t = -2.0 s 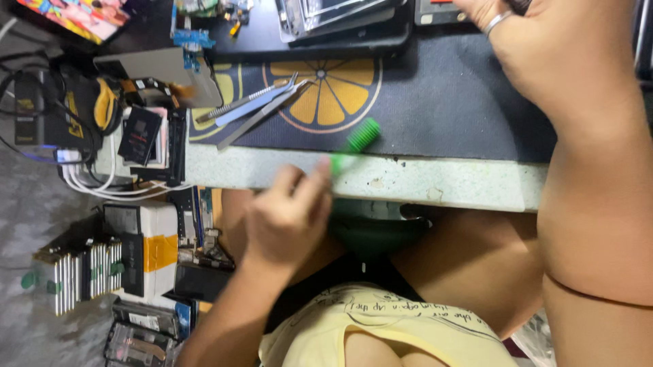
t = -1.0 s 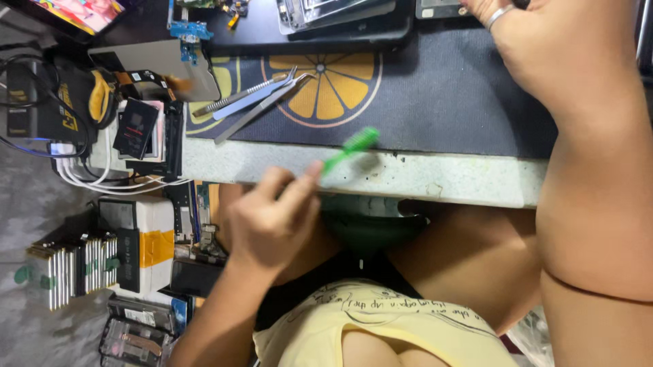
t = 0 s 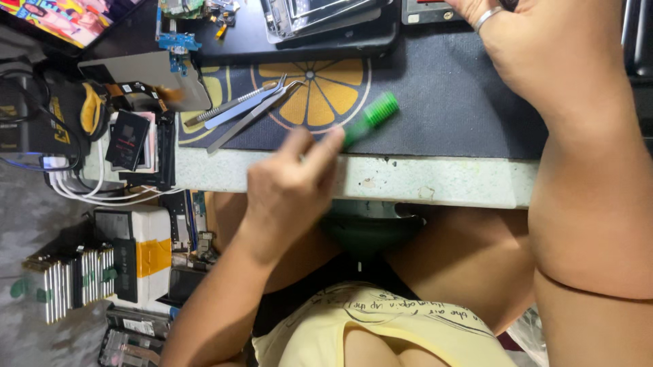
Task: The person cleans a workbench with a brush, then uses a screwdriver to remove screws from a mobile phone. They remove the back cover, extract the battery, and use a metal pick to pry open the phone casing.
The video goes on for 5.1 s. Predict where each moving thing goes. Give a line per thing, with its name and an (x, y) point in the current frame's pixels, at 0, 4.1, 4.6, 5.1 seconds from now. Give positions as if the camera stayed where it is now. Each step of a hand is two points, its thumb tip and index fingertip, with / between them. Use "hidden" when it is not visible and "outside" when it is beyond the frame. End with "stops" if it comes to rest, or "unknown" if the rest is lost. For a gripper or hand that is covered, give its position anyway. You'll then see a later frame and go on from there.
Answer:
green toothbrush: (354, 131) (358, 191) (387, 165) (317, 167)
left hand: (327, 151)/(337, 128) (319, 220)/(342, 190) (344, 182)/(370, 164) (287, 184)/(304, 171)

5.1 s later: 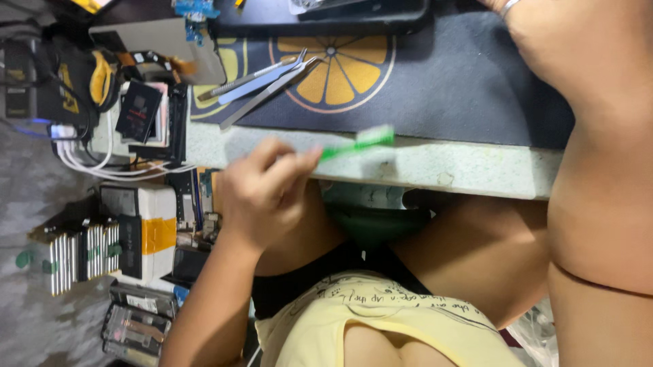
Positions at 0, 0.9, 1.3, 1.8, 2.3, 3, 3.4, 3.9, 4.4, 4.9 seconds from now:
green toothbrush: (335, 152) (277, 130) (367, 164) (371, 170) (399, 167) (390, 96) (449, 123) (387, 147) (390, 168) (312, 160)
flat metal pry tool: hidden (412, 97) (417, 97) (427, 94) (472, 45) (473, 37) (470, 29) (463, 34) (451, 62) (450, 66)
silver screwdriver with red cap: hidden (436, 95) (438, 93) (449, 89) (498, 45) (499, 39) (497, 33) (489, 36) (473, 60) (474, 65)
left hand: (303, 168)/(322, 155) (264, 163)/(269, 145) (334, 192)/(348, 170) (325, 192)/(339, 169) (357, 173)/(370, 166) (360, 99)/(361, 112) (414, 115)/(401, 120) (363, 141)/(349, 150) (363, 175)/(374, 169) (293, 184)/(298, 171)

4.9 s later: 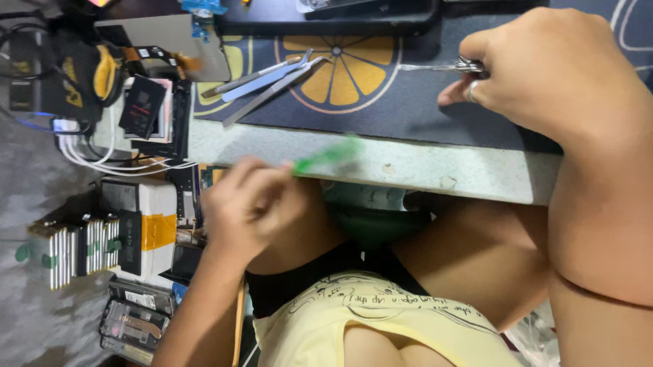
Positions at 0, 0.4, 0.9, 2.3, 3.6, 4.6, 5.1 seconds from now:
green toothbrush: (308, 164) (380, 195) (334, 179) (326, 88) stops
flat metal pry tool: (447, 67) (440, 68) (436, 58) (434, 33) outside outside outside
silver screwdriver with red cap: (470, 66) (462, 66) (460, 57) (466, 42) (505, 6) (485, 8) (541, 6)
left hand: (289, 186)/(294, 173) (342, 222)/(357, 196) (312, 188)/(324, 172) (432, 261)/(427, 254) (475, 13)/outside (484, 22)/outside outside
right hand: (475, 88)/(474, 65) (457, 90)/(473, 72) (440, 80)/(465, 54) (460, 58)/(465, 33) outside outside/(485, 17) outside

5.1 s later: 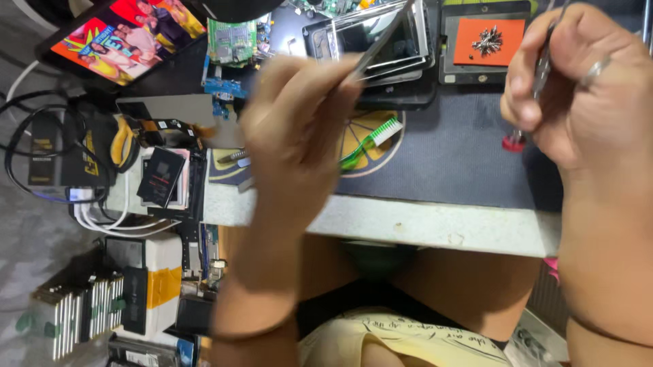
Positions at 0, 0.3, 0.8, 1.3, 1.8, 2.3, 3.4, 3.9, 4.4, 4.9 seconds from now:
flat metal pry tool: (359, 67) (313, 158) (309, 151) stops
silver screwdriver with red cap: (532, 92) (514, 75) (507, 60) (518, 2) outside (512, 2) outside outside outside outside
left hand: (363, 84)/(362, 71) (314, 161)/(313, 146) (479, 120)/(473, 66) (490, 58)/(501, 6) (487, 69)/outside (474, 67)/outside (472, 77)/outside (475, 76)/outside (480, 66)/outside (470, 79)/(516, 2)
right hand: (570, 26)/(535, 58) (534, 40)/(514, 53) (531, 15)/(532, 22) outside outside/(529, 4) outside/(527, 11) outside/(561, 1) outside/(542, 5) outside/(537, 11) outside/(554, 23)

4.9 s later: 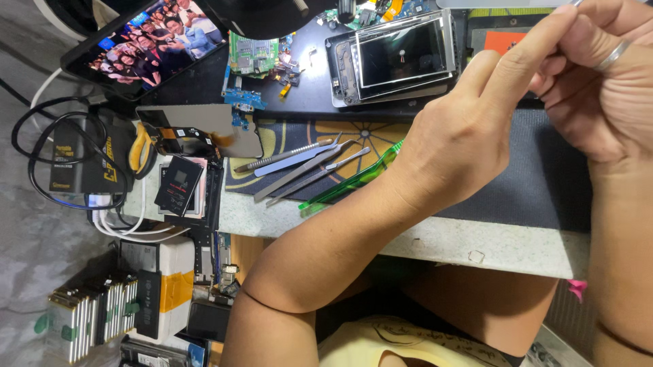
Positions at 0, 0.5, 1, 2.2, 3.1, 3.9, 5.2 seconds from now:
silver screwdriver with red cap: (559, 20) (550, 34) (541, 47) (554, 44) hidden (532, 48) (355, 183)
left hand: (484, 109)/(535, 42) (511, 82)/(531, 31) (513, 90)/(532, 39) (531, 83)/(537, 61) (517, 93)/(548, 43) (516, 79)/(519, 47) (364, 198)/(368, 175)
right hand: (582, 32)/(567, 56) (547, 31)/(536, 37) (579, 30)/(564, 52) (581, 39)/(574, 71) (589, 21)/(566, 53) (619, 33)/(583, 54) (583, 36)/(563, 51)

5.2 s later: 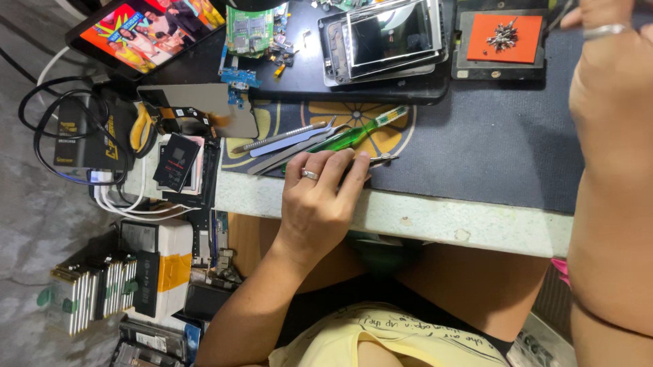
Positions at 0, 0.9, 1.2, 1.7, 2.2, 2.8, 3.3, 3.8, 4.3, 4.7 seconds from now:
stack of phone screens and frames: (383, 42) (383, 42) (393, 47) (399, 65) (418, 72) (497, 48) (541, 343) outside hidden hidden
left hand: (359, 176)/(363, 153) (427, 123)/(424, 50) (397, 102)/(389, 11) (392, 108)/(400, 19) (414, 107)/(406, 11) (381, 60)/(382, 39) (397, 67)/(406, 46) (395, 74)/(406, 51) (404, 77)/(411, 55) (419, 91)/(432, 68)
right hand: (573, 9)/(555, 26) (465, 90)/(508, 9) (447, 94)/(474, 25) (424, 122)/(445, 7) (426, 115)/(433, 29) (494, 103)/(537, 6) (521, 365)/(590, 336) outside outside (572, 297)/(600, 300)

